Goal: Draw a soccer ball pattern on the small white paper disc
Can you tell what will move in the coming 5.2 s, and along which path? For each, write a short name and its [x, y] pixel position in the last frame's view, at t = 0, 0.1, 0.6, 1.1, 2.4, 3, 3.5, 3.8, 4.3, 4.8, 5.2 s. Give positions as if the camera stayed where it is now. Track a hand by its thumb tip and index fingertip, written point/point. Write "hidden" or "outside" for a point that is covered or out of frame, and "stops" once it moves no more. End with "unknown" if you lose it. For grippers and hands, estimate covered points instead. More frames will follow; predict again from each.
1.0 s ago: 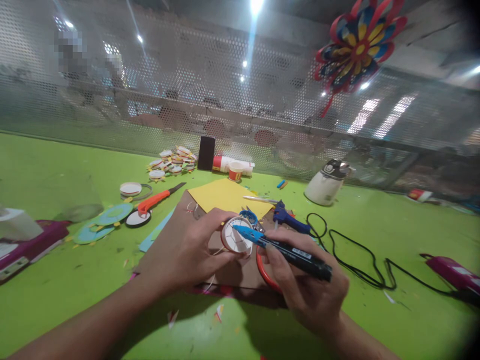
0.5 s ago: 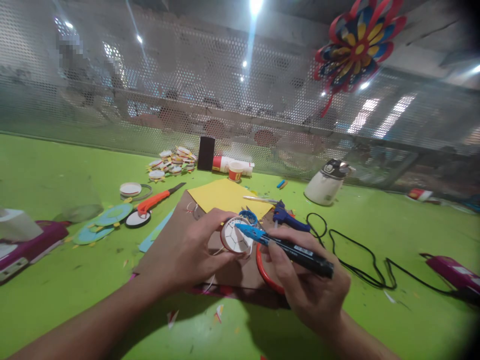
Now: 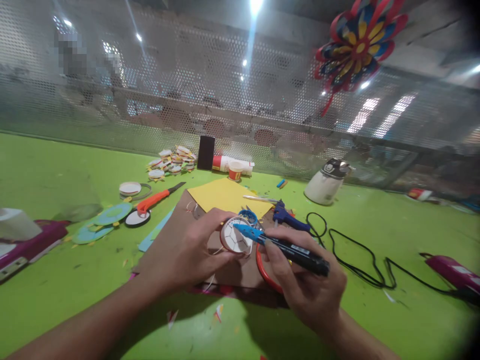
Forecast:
black marker with blue tip: [282, 248] [282, 247] [290, 247] [287, 247] [290, 246] [302, 245] [292, 246] [291, 246] [289, 246] [302, 246] [298, 233]
right hand: [268, 248]/[270, 237] [268, 248]/[270, 237] [274, 247]/[277, 235] [273, 246]/[275, 235] [272, 245]/[276, 235] [284, 243]/[290, 237] [274, 245]/[280, 239] [273, 244]/[280, 239] [272, 243]/[277, 238] [283, 241]/[287, 234] [280, 236]/[284, 216]

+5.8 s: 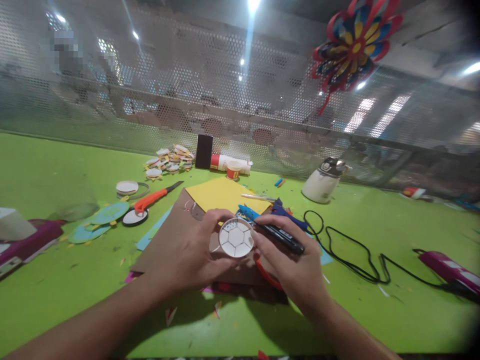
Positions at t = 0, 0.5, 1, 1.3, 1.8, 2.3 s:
black marker with blue tip: [272, 229] [270, 226] [298, 246] [285, 246] [282, 247] [276, 252]
left hand: [235, 253]/[233, 220] [239, 253]/[242, 216] [237, 251]/[241, 220] [236, 256]/[243, 224] [237, 257]/[245, 228] [234, 256]/[242, 232]
right hand: [256, 237]/[257, 226] [259, 232]/[257, 221] [282, 245]/[280, 231] [269, 250]/[267, 235] [264, 251]/[263, 236] [258, 254]/[255, 241]

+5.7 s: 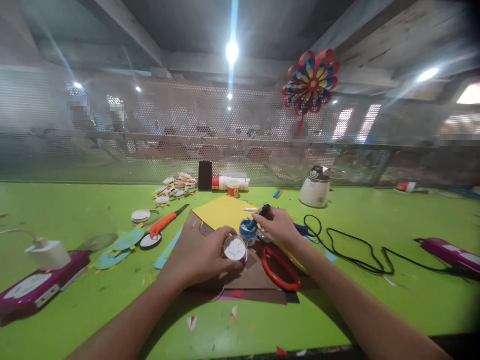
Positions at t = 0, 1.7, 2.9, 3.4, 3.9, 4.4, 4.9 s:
black marker with blue tip: [262, 213] [267, 225] [265, 230] [264, 232] stops
left hand: [239, 265]/[235, 242] [241, 255]/[226, 241] [243, 254]/[227, 244] [240, 254]/[228, 244] stops
right hand: [252, 212]/[254, 214] [255, 221]/[259, 223] [249, 232]/[251, 231] [249, 234]/[249, 231] [248, 234]/[247, 231] stops

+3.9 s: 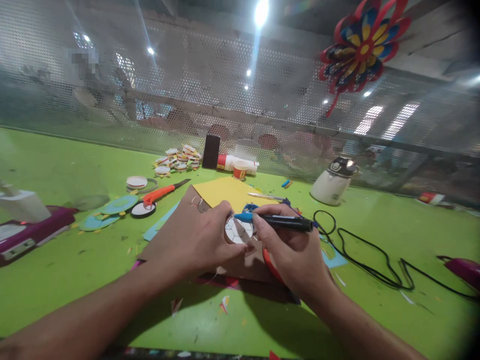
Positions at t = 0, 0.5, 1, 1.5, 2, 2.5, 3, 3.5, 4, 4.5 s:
black marker with blue tip: [274, 221] [272, 221] [271, 222] [275, 222] [274, 221] [271, 224] [280, 227] [276, 225] [275, 225] [291, 225]
right hand: [255, 220]/[254, 216] [254, 220]/[254, 217] [253, 221]/[252, 220] [259, 218]/[259, 216] [257, 219]/[258, 216] [254, 224]/[254, 220] [259, 223]/[261, 221] [255, 222]/[257, 220] [255, 222]/[256, 222] [266, 218]/[270, 217]

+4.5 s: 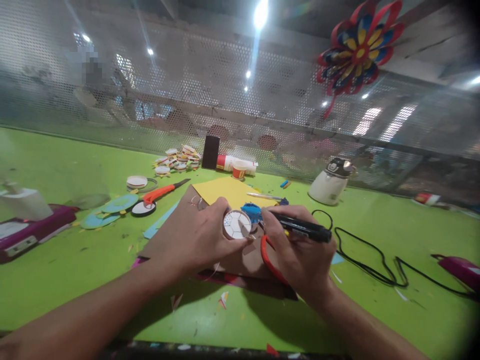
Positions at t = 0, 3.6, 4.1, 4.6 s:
black marker with blue tip: [287, 222] [287, 219] [276, 220] [275, 221]

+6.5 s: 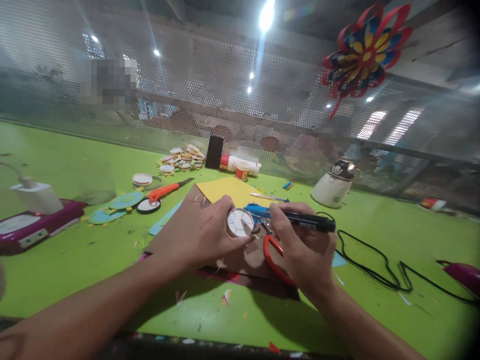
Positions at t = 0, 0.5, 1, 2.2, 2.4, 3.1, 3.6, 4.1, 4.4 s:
black marker with blue tip: [291, 217] [282, 220] [279, 220] [281, 219] [281, 219] [285, 218] [283, 220] stops
right hand: [270, 210]/[271, 211] [266, 213]/[265, 213] [262, 215]/[262, 214] [261, 216]/[264, 218] [260, 215]/[265, 217] [269, 209]/[272, 216] [265, 215]/[268, 214] [263, 216]/[265, 215] [261, 217]/[263, 216]

